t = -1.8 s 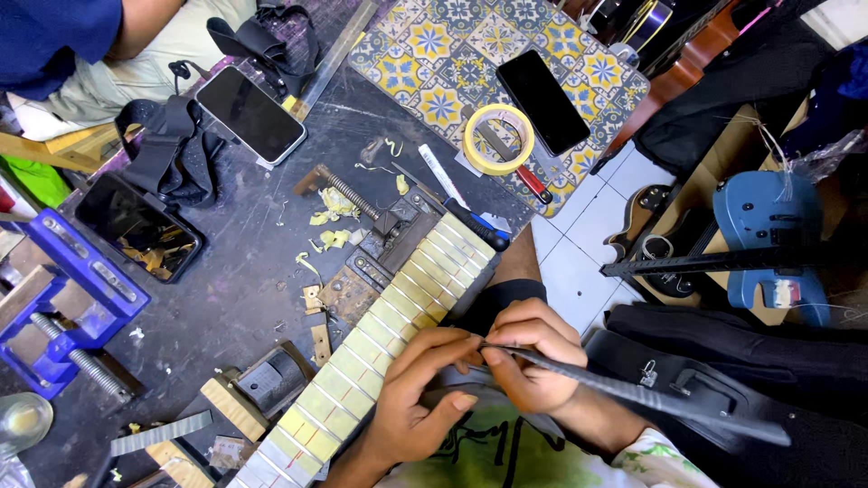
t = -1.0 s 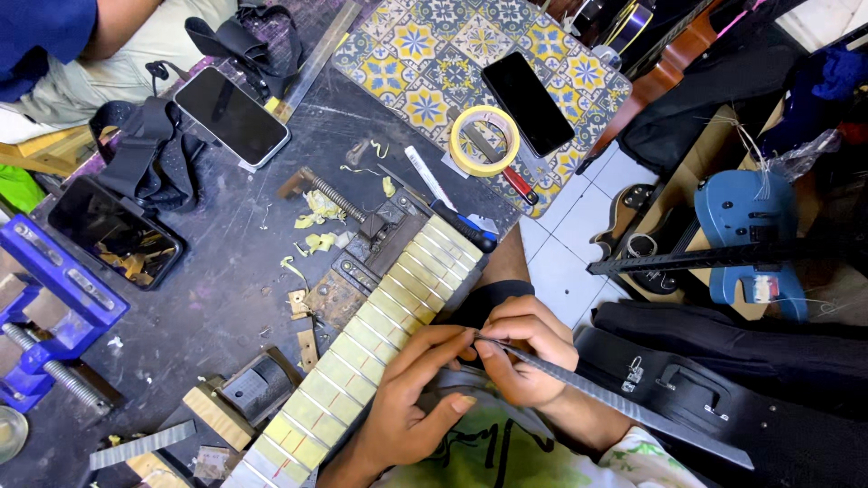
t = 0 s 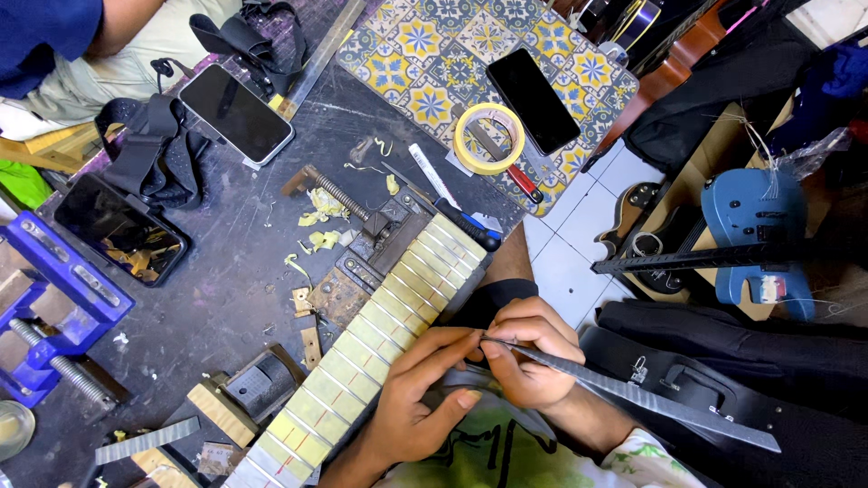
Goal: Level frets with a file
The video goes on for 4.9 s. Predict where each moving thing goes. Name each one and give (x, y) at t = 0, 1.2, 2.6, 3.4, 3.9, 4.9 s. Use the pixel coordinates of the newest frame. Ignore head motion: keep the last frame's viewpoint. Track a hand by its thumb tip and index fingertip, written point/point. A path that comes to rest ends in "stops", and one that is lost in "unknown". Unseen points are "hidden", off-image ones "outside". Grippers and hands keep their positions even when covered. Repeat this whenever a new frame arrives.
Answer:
long flat metal file: (629, 392) (595, 353) (575, 303) (429, 237) (469, 221) (452, 233)
left hand: (469, 390)/(480, 337) (429, 369)/(406, 344) (427, 341)/(397, 306) (424, 341)/(393, 305) (427, 343)/(394, 306) (431, 343)/(398, 306)
right hand: (490, 340)/(492, 334) (471, 288)/(476, 290) (457, 269)/(465, 271) (422, 234)/(439, 245) (427, 240)/(448, 222) (421, 237)/(431, 241)

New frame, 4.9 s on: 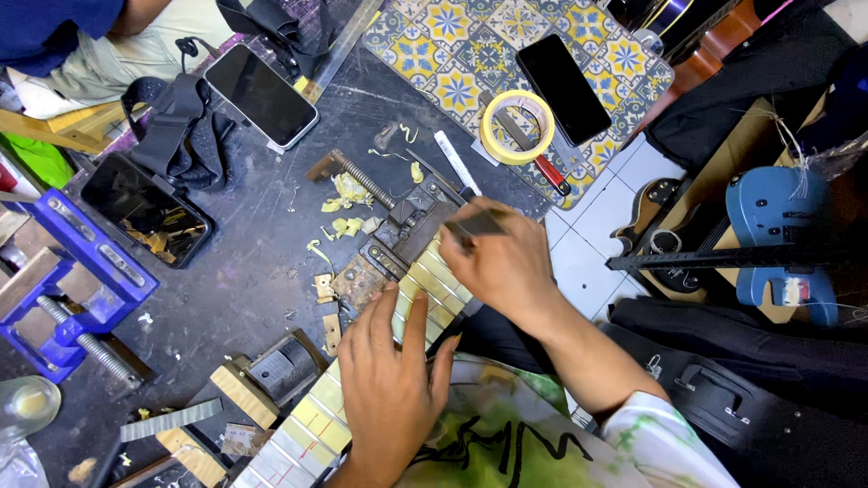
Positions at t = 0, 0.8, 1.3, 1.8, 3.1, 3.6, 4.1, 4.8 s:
long flat metal file: (477, 225) (605, 303) (592, 317) (555, 338) (586, 319) (556, 238) (566, 241) (513, 203)
right hand: (445, 228)/(456, 232) (492, 270)/(495, 268) (495, 269)/(501, 273) (496, 266)/(501, 278) (496, 273)/(500, 271) (465, 249)/(477, 255) (469, 247)/(479, 254) (452, 228)/(463, 248)

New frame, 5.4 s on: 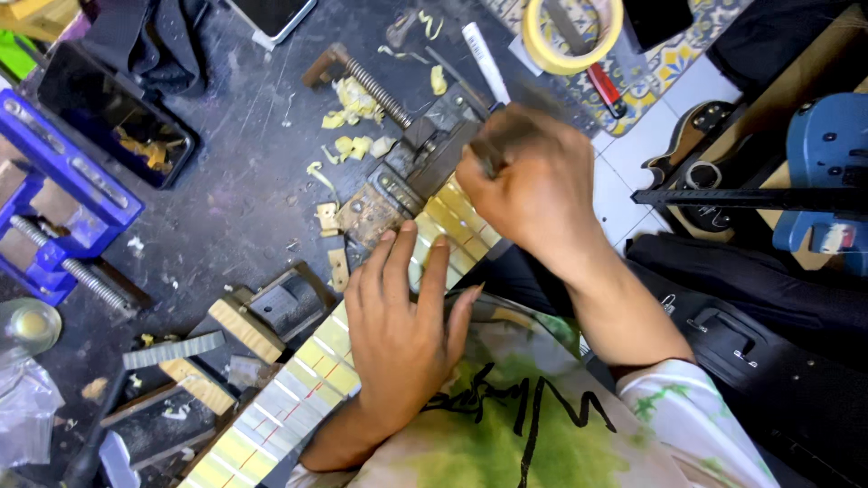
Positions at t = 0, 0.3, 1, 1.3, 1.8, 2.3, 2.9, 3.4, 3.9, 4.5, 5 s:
long flat metal file: (509, 131) (633, 237) (575, 162) (647, 285) (643, 243) (613, 214) (616, 264) (593, 254) (579, 268) (597, 275) (600, 277)
right hand: (486, 147)/(500, 170) (519, 198)/(528, 208) (501, 175)/(510, 186) (528, 214)/(534, 225) (525, 201)/(529, 208) (512, 190)/(518, 201) (531, 206)/(534, 217) (532, 204)/(536, 222) (531, 214)/(533, 228) (528, 204)/(537, 222) (534, 206)/(539, 225)

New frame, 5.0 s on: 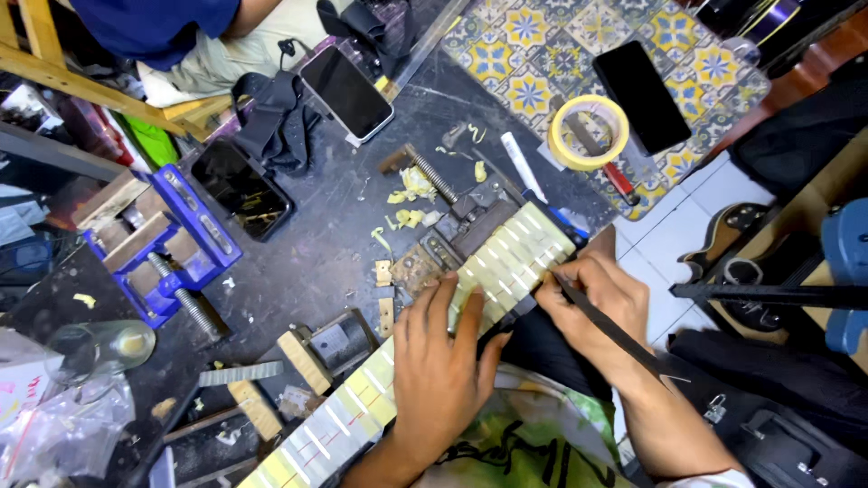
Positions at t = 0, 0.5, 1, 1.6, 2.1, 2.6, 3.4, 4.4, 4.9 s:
long flat metal file: (613, 332) (613, 324) (630, 323) (556, 199) (615, 217) (647, 280) (641, 274) (614, 179) (644, 208)
right hand: (555, 268)/(558, 284) (554, 269)/(555, 282) (550, 268)/(551, 282) (519, 241)/(551, 266) (523, 245)/(539, 265) (538, 259)/(548, 264) (534, 257)/(541, 260) (511, 235)/(528, 244) (520, 249)/(529, 250)

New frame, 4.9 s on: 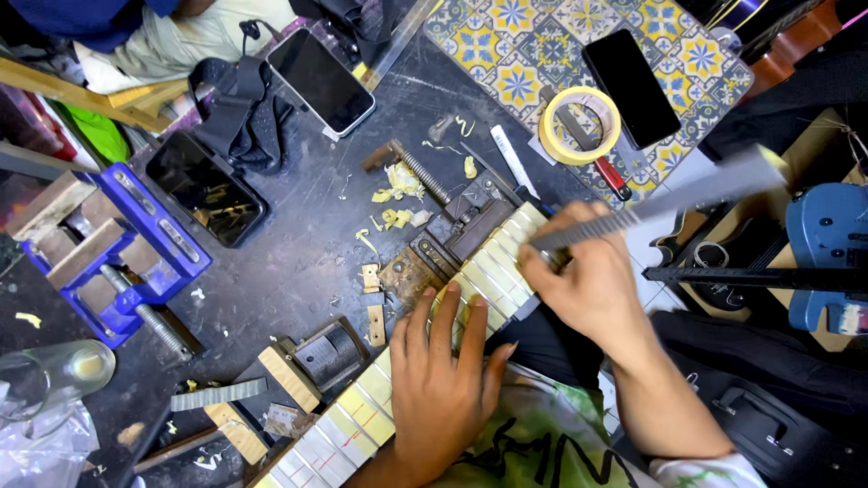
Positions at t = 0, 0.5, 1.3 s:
long flat metal file: (654, 206) (682, 216) (665, 209)
right hand: (522, 249)/(532, 249) (537, 255)/(551, 255) (531, 247)/(544, 245)

